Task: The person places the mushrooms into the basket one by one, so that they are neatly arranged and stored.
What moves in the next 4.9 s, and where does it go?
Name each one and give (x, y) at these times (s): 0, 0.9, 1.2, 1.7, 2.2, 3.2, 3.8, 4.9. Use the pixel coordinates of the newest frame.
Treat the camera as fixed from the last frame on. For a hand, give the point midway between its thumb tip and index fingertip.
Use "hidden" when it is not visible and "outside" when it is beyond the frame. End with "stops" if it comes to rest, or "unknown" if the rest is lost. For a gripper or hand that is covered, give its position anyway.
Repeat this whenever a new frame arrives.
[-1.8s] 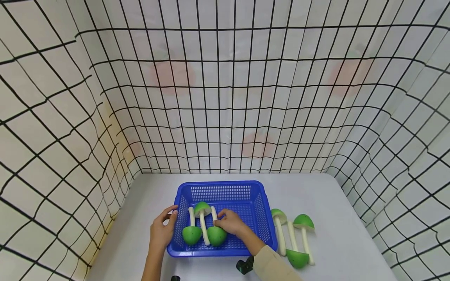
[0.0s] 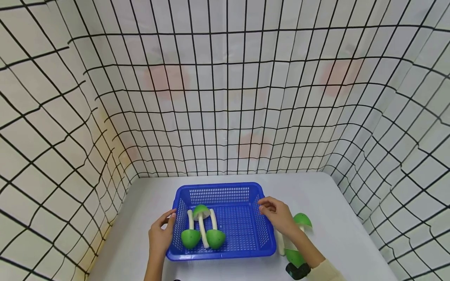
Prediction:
right hand: (262, 205) (293, 207) (302, 210) (307, 213) (311, 219) (310, 231) (305, 234) (309, 227)

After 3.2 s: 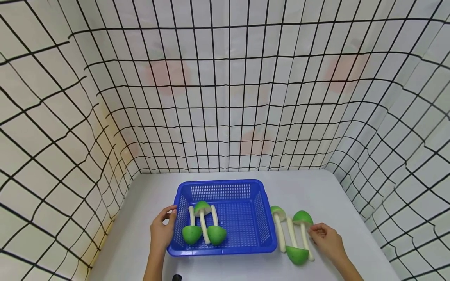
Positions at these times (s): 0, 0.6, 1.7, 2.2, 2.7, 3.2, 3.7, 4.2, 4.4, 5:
green-capped toy mushroom: (304, 229) (304, 229) (309, 223) (304, 211) (295, 203) (288, 200) (281, 199) (270, 199) (264, 199) (252, 201)
right hand: (311, 229) (306, 232) (311, 225) (306, 214) (296, 206) (289, 203) (282, 202) (272, 201) (266, 201) (253, 205)

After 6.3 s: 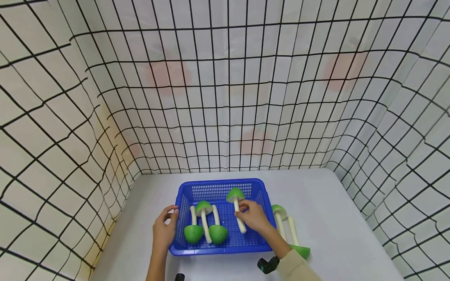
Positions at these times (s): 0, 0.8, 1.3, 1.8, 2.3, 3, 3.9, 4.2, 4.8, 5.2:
green-capped toy mushroom: (237, 205) (231, 209) (228, 211) stops
right hand: (239, 209) (234, 212) (231, 214) (230, 215) (229, 215) (231, 219) (230, 219) (230, 219) (236, 215) (242, 209)

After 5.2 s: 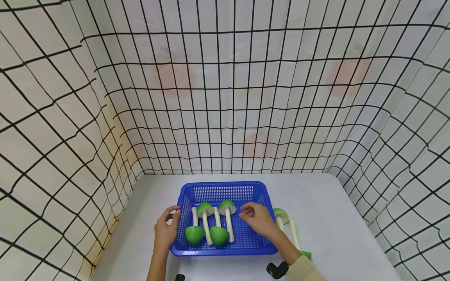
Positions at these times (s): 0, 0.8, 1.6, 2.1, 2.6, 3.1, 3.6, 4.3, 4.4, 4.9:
right hand: (244, 211) (275, 202) (296, 204) (298, 208) (299, 217) (297, 224) (294, 229) (296, 229) (297, 228) (302, 222)

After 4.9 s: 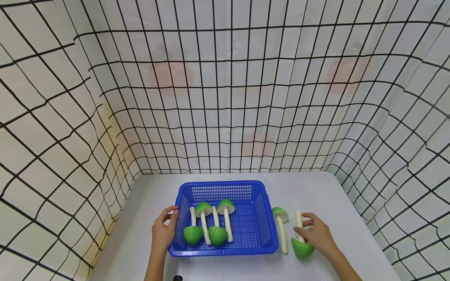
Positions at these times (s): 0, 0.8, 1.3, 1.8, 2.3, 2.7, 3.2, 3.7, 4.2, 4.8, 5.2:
green-capped toy mushroom: (302, 239) (300, 225) (291, 215) (278, 210) (263, 212) (257, 214) (252, 217) (249, 220) (245, 223) (243, 225) (241, 227)
right hand: (300, 221) (299, 208) (291, 198) (277, 194) (263, 195) (257, 198) (252, 202) (248, 204) (246, 210) (244, 213) (242, 215)

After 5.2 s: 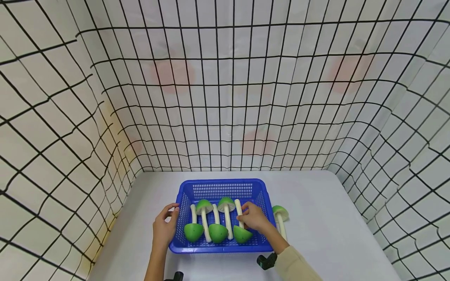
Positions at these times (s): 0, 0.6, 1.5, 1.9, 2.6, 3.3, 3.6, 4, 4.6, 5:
right hand: (242, 213) (241, 213) (242, 212) (243, 211) (249, 201) (266, 198) (273, 198) (280, 199) (286, 206) (287, 209)

